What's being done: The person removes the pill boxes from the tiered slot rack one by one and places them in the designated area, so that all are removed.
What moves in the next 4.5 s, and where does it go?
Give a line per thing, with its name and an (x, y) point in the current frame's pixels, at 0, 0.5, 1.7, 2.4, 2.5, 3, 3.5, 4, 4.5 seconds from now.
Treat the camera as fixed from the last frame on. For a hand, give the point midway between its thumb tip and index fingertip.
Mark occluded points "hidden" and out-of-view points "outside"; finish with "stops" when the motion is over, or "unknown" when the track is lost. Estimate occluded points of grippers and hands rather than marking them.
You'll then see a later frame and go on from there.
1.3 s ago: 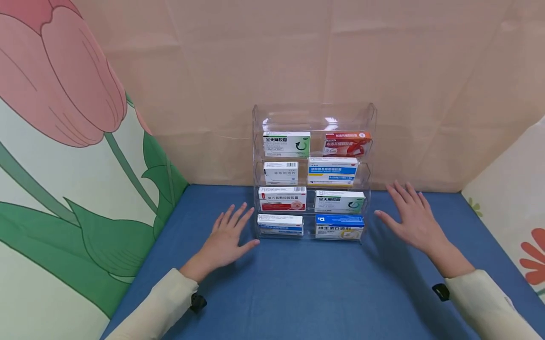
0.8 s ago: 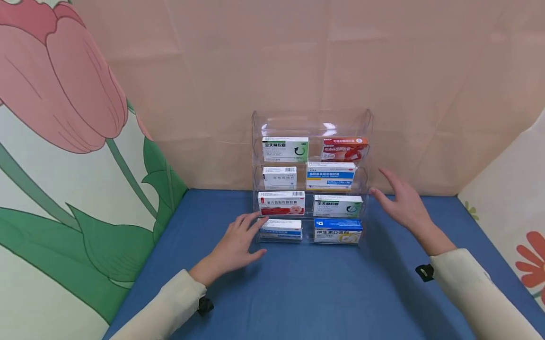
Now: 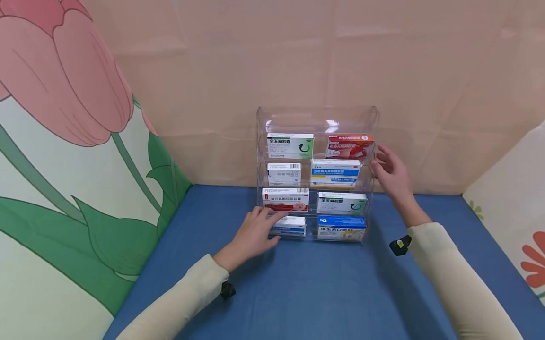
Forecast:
white medicine box with blue and yellow stripes: (284, 227) (285, 227) (282, 219) (260, 230) (257, 232) (239, 235) (227, 233) (229, 230) (229, 228)
left hand: (280, 227) (278, 225) (272, 214) (252, 222) (249, 223) (232, 225) (220, 223) (223, 221) (223, 217)

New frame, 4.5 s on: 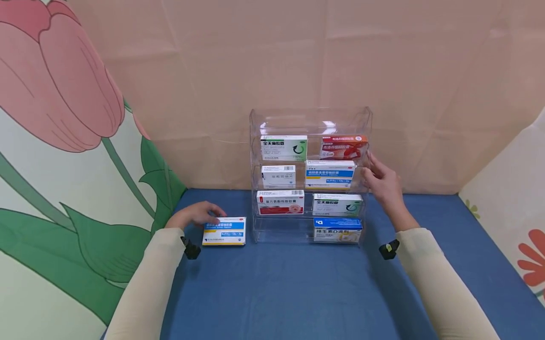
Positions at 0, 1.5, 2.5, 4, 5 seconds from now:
blue, white and yellow vitamin D box: (337, 230) (337, 230) (337, 230) (334, 228) (287, 247)
left hand: (218, 221) (258, 226) (319, 229) (322, 223) (275, 241)

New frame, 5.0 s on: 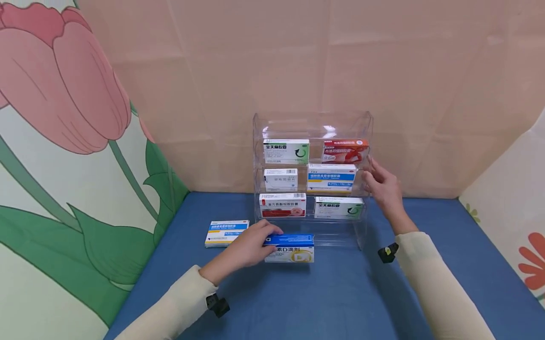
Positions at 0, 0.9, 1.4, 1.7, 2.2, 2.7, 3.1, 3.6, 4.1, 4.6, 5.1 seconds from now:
blue, white and yellow vitamin D box: (289, 248) (238, 260) (207, 258) (194, 255) (179, 251) (179, 243) (182, 237) stops
left hand: (277, 243) (227, 251) (197, 248) (184, 245) (170, 241) (168, 234) (171, 227) (181, 221) (205, 210) (232, 208) (259, 209)

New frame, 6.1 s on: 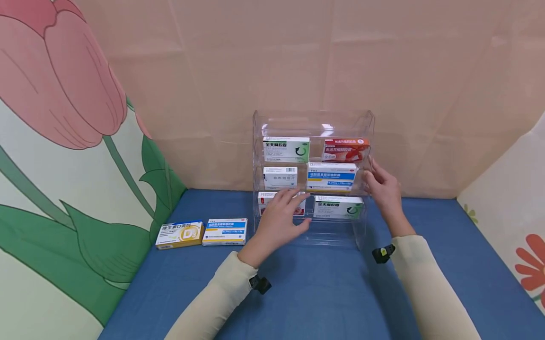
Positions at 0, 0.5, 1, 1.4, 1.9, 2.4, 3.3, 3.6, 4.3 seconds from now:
white and green medicine box: (338, 207) (338, 207) (338, 207) (338, 207) (340, 207) (344, 200) (332, 211) (325, 222) (309, 237)
left hand: (306, 208) (325, 208) (331, 207) (333, 207) (332, 204) (332, 198) (320, 206) (313, 216) (297, 229)

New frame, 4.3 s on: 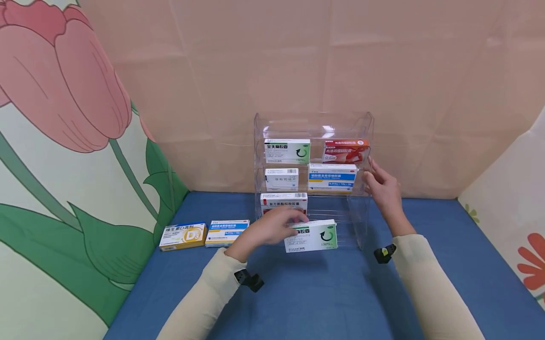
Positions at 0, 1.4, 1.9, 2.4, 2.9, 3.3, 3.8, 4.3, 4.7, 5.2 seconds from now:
white and green medicine box: (311, 236) (238, 267) (224, 268) stops
left hand: (299, 229) (229, 257) (216, 258) (213, 257) (219, 252) (236, 238) (262, 217) (274, 201) (280, 200) (281, 201)

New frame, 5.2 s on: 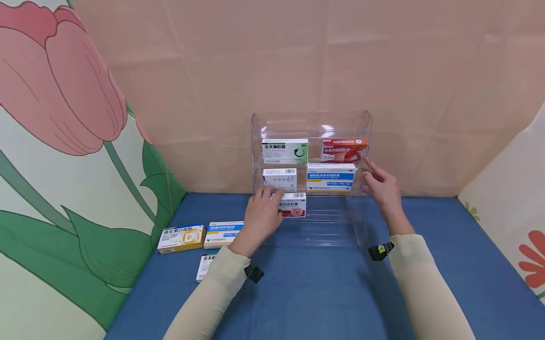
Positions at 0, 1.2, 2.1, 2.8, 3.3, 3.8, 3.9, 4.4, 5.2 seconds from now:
white and red medicine box: (283, 205) (287, 199) (278, 211) (256, 233) (234, 246) (203, 256) (198, 257) (177, 263) (168, 268)
left hand: (279, 202) (278, 194) (268, 208) (248, 227) (226, 239) (196, 246) (190, 247) (169, 250) (161, 255)

